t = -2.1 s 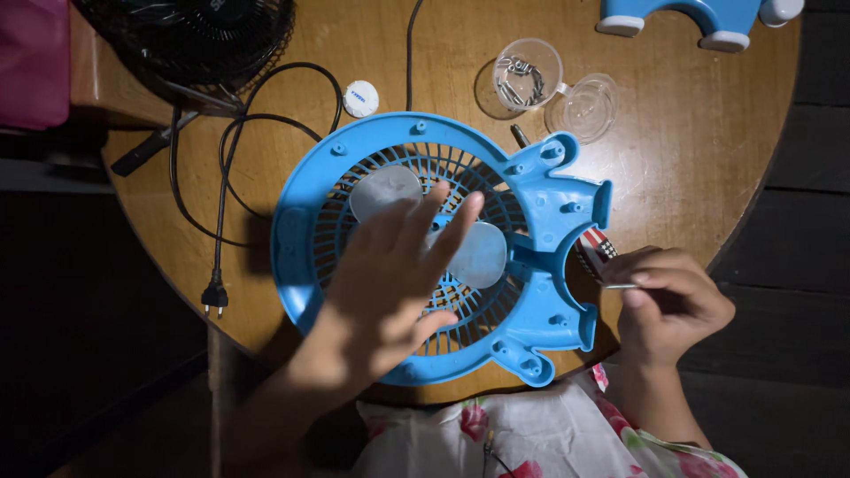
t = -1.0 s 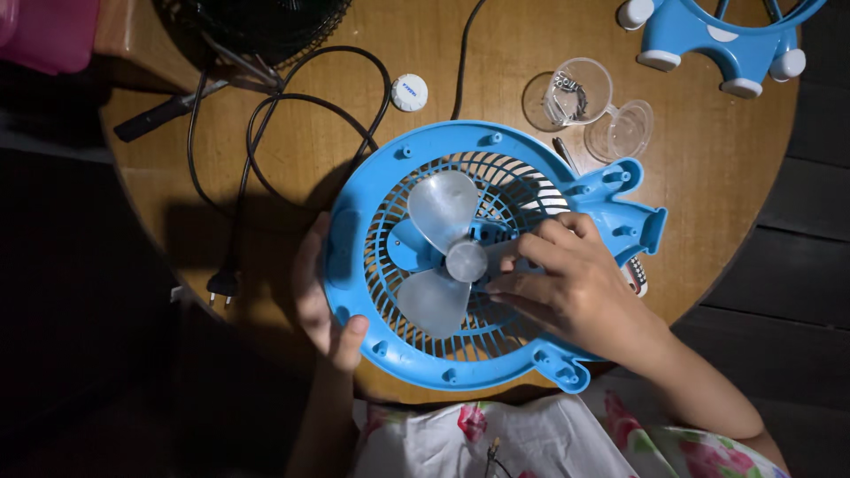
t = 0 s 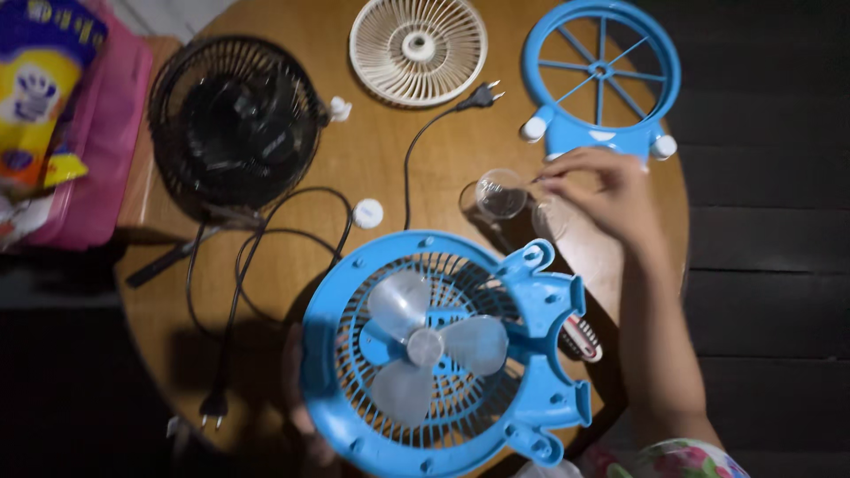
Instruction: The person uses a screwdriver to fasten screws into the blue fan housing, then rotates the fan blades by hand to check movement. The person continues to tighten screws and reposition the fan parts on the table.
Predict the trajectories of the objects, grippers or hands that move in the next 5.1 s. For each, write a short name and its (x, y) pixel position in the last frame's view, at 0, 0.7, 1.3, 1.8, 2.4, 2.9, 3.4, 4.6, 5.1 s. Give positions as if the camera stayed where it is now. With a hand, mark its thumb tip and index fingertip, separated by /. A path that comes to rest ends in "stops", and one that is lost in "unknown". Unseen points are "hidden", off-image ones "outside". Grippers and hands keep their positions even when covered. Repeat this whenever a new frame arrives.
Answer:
left hand: (335, 428)/(303, 352) (317, 352)/(309, 333) (336, 392)/(284, 357) (333, 401)/(271, 365) outside/(261, 381) outside/(261, 385) outside/(261, 389) outside/(266, 387) (337, 472)/(268, 390)
right hand: (547, 188)/(547, 174) (509, 192)/(510, 190) (489, 187)/(496, 192) (523, 155)/(523, 148) (462, 398)/(446, 386) (480, 414)/(464, 400) (463, 406)/(441, 387) (581, 355)/(575, 337) (569, 346)/(579, 312)

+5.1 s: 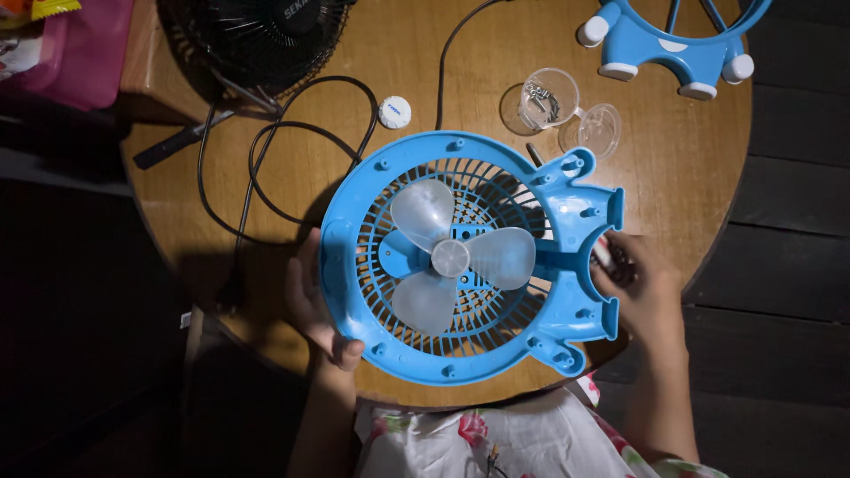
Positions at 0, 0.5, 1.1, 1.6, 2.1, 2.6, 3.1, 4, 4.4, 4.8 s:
stars-and-stripes screwdriver: (606, 254) (777, 228) (625, 312) (522, 294) (511, 295) (495, 310) (503, 299) (481, 305) (463, 299) (468, 304)
left hand: (355, 344)/(289, 259) (496, 404)/(492, 322) (383, 322)/(327, 259) (379, 323)/(330, 260) (380, 326)/(333, 260) (376, 328)/(331, 263) (378, 324)/(332, 260) (378, 317)/(331, 260) (386, 314)/(334, 254) (472, 315)/(424, 224)
right hand: (593, 266)/(612, 233) (813, 289)/(828, 266) (672, 343)/(754, 303) (534, 327)/(575, 273) (528, 327)/(563, 275) (525, 344)/(501, 320) (545, 340)/(534, 298) (486, 340)/(473, 316) (497, 363)/(457, 308) (458, 322)/(498, 279)

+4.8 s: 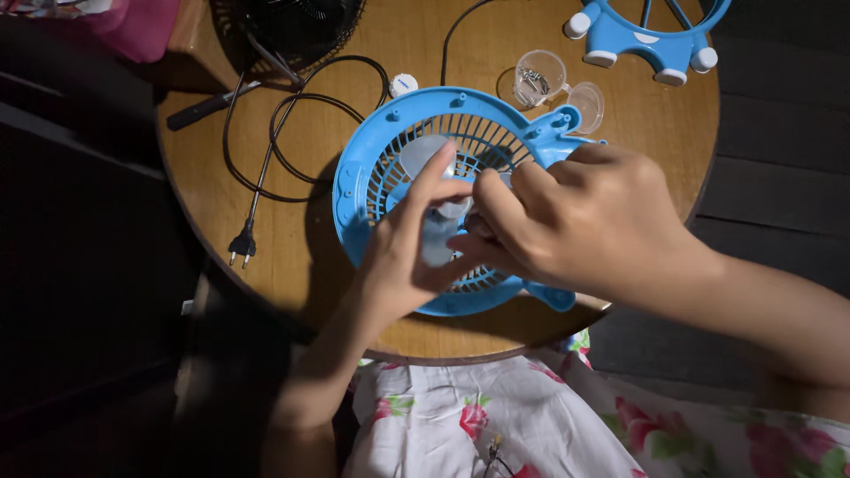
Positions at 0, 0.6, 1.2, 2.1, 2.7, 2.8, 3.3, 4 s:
stars-and-stripes screwdriver: (478, 223) (473, 208) (488, 180) (490, 187) (495, 193) (483, 198) (488, 202) (611, 176)
left hand: (479, 248)/(443, 150) (497, 230)/(453, 102) (490, 212)/(457, 98) (495, 228)/(470, 108) (498, 239)/(459, 106) (498, 233)/(462, 105) (502, 234)/(458, 104) (438, 231)/(406, 139)
right hand: (470, 235)/(506, 188) (469, 228)/(495, 173) (482, 220)/(498, 147) (500, 224)/(498, 161) (509, 233)/(504, 171) (503, 230)/(521, 174) (507, 231)/(488, 163) (638, 182)/(681, 130)

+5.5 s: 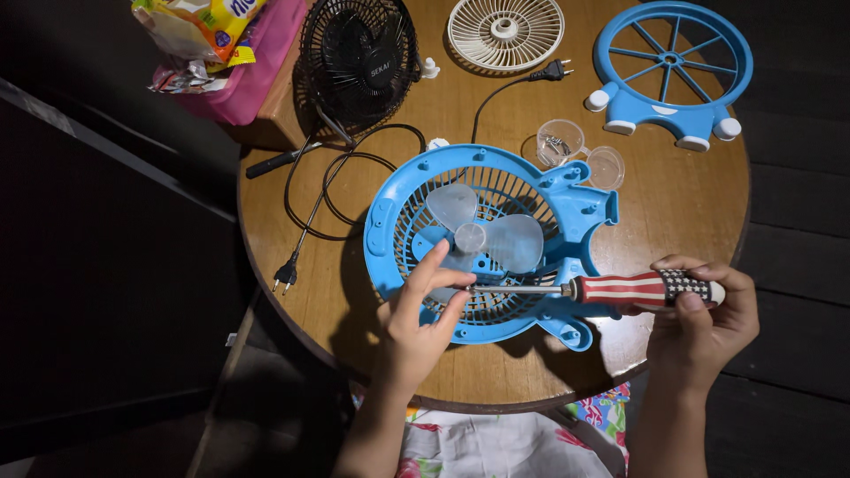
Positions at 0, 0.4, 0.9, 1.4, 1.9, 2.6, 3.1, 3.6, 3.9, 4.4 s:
stars-and-stripes screwdriver: (614, 291) (604, 296) (600, 298) (596, 299) (625, 271) (558, 284) (530, 278) (503, 266) (481, 266) (477, 283)
small silver screw: (467, 288) (464, 286) (468, 276) (473, 266) (477, 255) (476, 263) (472, 258) (467, 253) hidden hidden
left hand: (468, 290)/(443, 243) (460, 288)/(461, 246) (465, 285)/(477, 278) (460, 284)/(477, 282) (474, 303)/(432, 241) (424, 322)/(373, 269) (426, 326)/(377, 277) (426, 325)/(381, 278) (425, 324)/(385, 275) (475, 340)/(411, 265)
right hand: (687, 289)/(694, 285) (670, 306)/(686, 295) (668, 298)/(671, 287) (638, 308)/(680, 284) (665, 282)/(737, 254) (577, 323)/(606, 264) (543, 319)/(549, 277) (506, 312)/(498, 263) (518, 328)/(477, 264) (456, 304)/(524, 268)

